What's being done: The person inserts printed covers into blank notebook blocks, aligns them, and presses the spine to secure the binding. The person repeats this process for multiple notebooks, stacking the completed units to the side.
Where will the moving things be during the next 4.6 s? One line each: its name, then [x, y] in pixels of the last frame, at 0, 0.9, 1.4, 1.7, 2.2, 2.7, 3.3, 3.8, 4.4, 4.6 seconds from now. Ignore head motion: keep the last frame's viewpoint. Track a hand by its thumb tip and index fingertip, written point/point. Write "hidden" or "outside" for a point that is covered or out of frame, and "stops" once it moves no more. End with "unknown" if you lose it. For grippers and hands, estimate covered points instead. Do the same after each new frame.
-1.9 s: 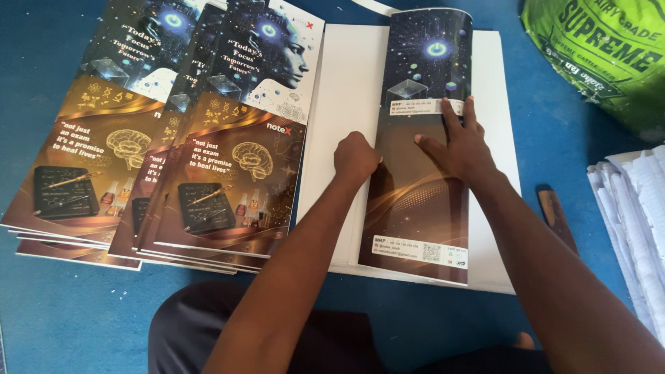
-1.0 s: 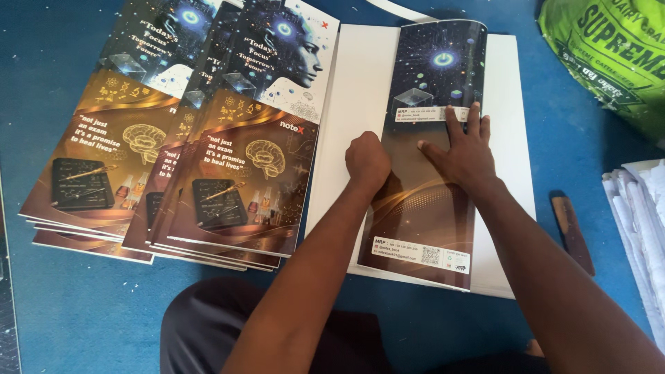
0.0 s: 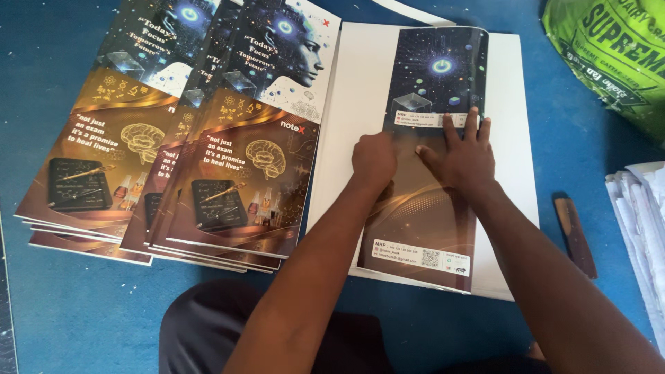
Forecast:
printed notebook cover sheet: [429, 158] [427, 145] [429, 144] [427, 142] [428, 142] [428, 142] [428, 145] [430, 149] [423, 144] [424, 144]
brown wooden creasing tool: [575, 236] [575, 236] [575, 236] [574, 234] [531, 174] [476, 180] [479, 108] [485, 53] [480, 27] [478, 35]
left hand: [394, 149]/[389, 145] [401, 188]/[415, 144] [401, 184]/[417, 134] [401, 188]/[415, 133] [400, 188]/[416, 133] [401, 188]/[415, 135] [402, 189]/[417, 135] [403, 185]/[418, 133] [398, 181]/[412, 130] [399, 184]/[413, 131]
right hand: [418, 152]/[448, 115] [420, 151]/[443, 123] [538, 194]/[546, 172] [554, 217]/[570, 217] [516, 177]/[511, 159] [468, 189]/[457, 168] [475, 126]/[474, 103] [485, 74]/[489, 52] [479, 48]/[487, 28] [478, 58]/[486, 38]

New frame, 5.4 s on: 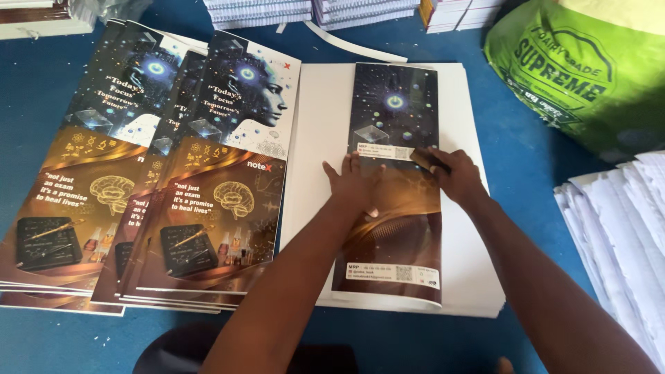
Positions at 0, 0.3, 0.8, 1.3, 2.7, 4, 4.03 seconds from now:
printed notebook cover sheet: [393, 175] [391, 176] [394, 173] [391, 159] [392, 162] [389, 168] [389, 169]
brown wooden creasing tool: [434, 165] [434, 197] [443, 207] [441, 193] [450, 288] [545, 283] [545, 283]
left hand: [373, 217]/[382, 165] [375, 218]/[382, 166] [378, 216]/[382, 163] [375, 203]/[379, 151] [375, 202]/[379, 151] [367, 208]/[358, 190] [371, 208]/[362, 192]
right hand: [435, 171]/[431, 148] [437, 202]/[430, 178] [441, 212]/[438, 188] [441, 200]/[438, 178] [448, 291]/[428, 275] [427, 255]/[451, 224] [428, 254]/[449, 226]

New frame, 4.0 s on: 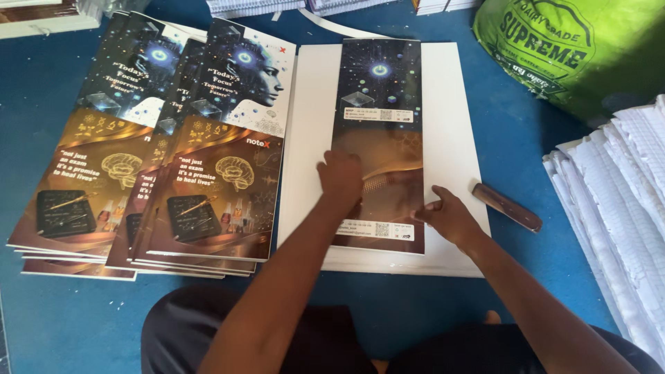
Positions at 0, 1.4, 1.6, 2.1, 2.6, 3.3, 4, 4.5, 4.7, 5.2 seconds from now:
printed notebook cover sheet: [379, 139] [245, 135] [228, 138] stops
printed notebook cover sheet: hidden [381, 157] [381, 157] [381, 157] [381, 157] [387, 150] [408, 155] [415, 159] [408, 160] [409, 149]
left hand: [362, 173]/[354, 160] [198, 162]/[199, 125] [177, 182]/[175, 163] [206, 171]/[183, 149] [303, 204]/[294, 185] [296, 200]/[290, 182] [312, 183]/[308, 169] [338, 188]/[332, 174] [342, 190]/[333, 173] [340, 191]/[338, 181]
right hand: [416, 212]/[436, 189] [504, 228]/[519, 210] [521, 235]/[527, 219] [469, 208]/[490, 198] [465, 209]/[485, 199] [482, 192]/[491, 187] [512, 189]/[509, 168] [484, 174]/[492, 149] [473, 181]/[482, 152] [408, 202]/[397, 177]

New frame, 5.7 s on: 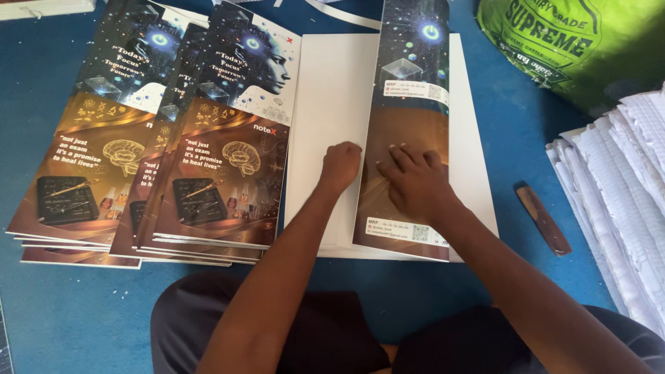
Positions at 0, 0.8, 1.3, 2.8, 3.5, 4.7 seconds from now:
printed notebook cover sheet: [409, 127] [405, 131] [405, 138] [404, 142] [401, 134] [404, 130]
brown wooden creasing tool: [542, 219] [542, 219] [542, 219] [542, 219] [542, 219] [538, 191]
left hand: [358, 144]/[361, 148] [372, 150]/[360, 154] [366, 154]/[351, 148] [364, 150]/[364, 144] [388, 150]/[392, 128] [380, 164]/[392, 130]
right hand: [394, 187]/[381, 163] [407, 134]/[429, 101] [399, 140]/[420, 107] [395, 143]/[417, 115] [394, 143]/[413, 117] [531, 201]/[544, 194]

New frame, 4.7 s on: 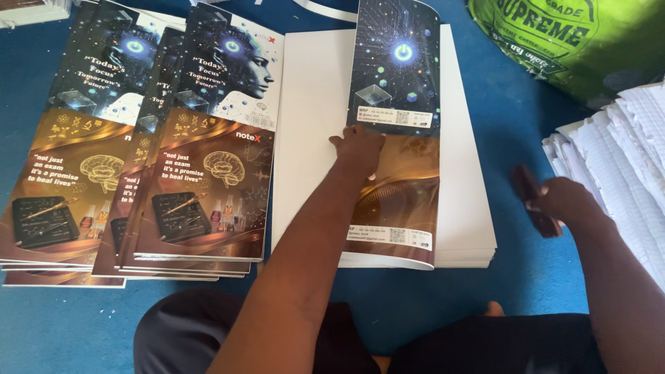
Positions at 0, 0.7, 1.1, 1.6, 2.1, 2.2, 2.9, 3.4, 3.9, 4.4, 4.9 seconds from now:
brown wooden creasing tool: [536, 201] [433, 173] [435, 144] [441, 93] [447, 57] [444, 48] [443, 41] [438, 83] [437, 135] [440, 175] [442, 227]
left hand: [370, 173]/[381, 137] [371, 171]/[382, 133] [371, 179]/[383, 134] [372, 177]/[384, 134] [372, 173]/[385, 130] [373, 172]/[385, 130] [371, 168]/[381, 127] [374, 168]/[380, 121] stops
right hand: [529, 206]/[542, 198] [442, 185]/[431, 161] [443, 156]/[436, 132] [450, 108]/[448, 84] [454, 74]/[456, 54] [453, 66]/[455, 47] [446, 55]/[451, 36] [441, 97]/[442, 75] [445, 148]/[439, 125] [450, 184]/[440, 164] [452, 231]/[434, 217]

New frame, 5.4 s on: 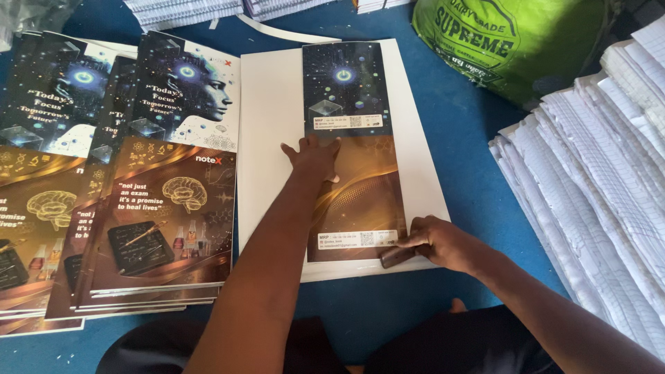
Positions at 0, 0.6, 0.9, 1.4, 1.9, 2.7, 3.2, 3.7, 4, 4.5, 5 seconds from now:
printed notebook cover sheet: [351, 145] [351, 144] [352, 145] [350, 148] [337, 141] [265, 137] [172, 160] [169, 158] stops
cover sheet with white back: hidden hidden hidden hidden hidden [342, 164] [342, 164] [342, 164] [334, 159] [346, 156] [360, 160]
brown wooden creasing tool: [405, 252] [476, 198] [480, 203] [491, 244] stops
left hand: [336, 184]/[338, 139] [335, 180]/[337, 140] [334, 180]/[332, 146] [387, 225]/[357, 190] [397, 201]/[355, 166] [233, 194]/[223, 136] [121, 216]/[136, 182] [114, 218]/[107, 203] [195, 199]/[188, 184] [239, 196]/[236, 188] [271, 210]/[262, 185]
right hand: [415, 255]/[394, 246] [471, 195]/[480, 183] [466, 178]/[490, 182] [395, 195]/[399, 203] [415, 173]/[377, 190] [413, 202]/[426, 197] [417, 207]/[444, 196] [423, 204]/[444, 193] [431, 196]/[447, 188] [452, 192]/[452, 181] [453, 182]/[449, 166]

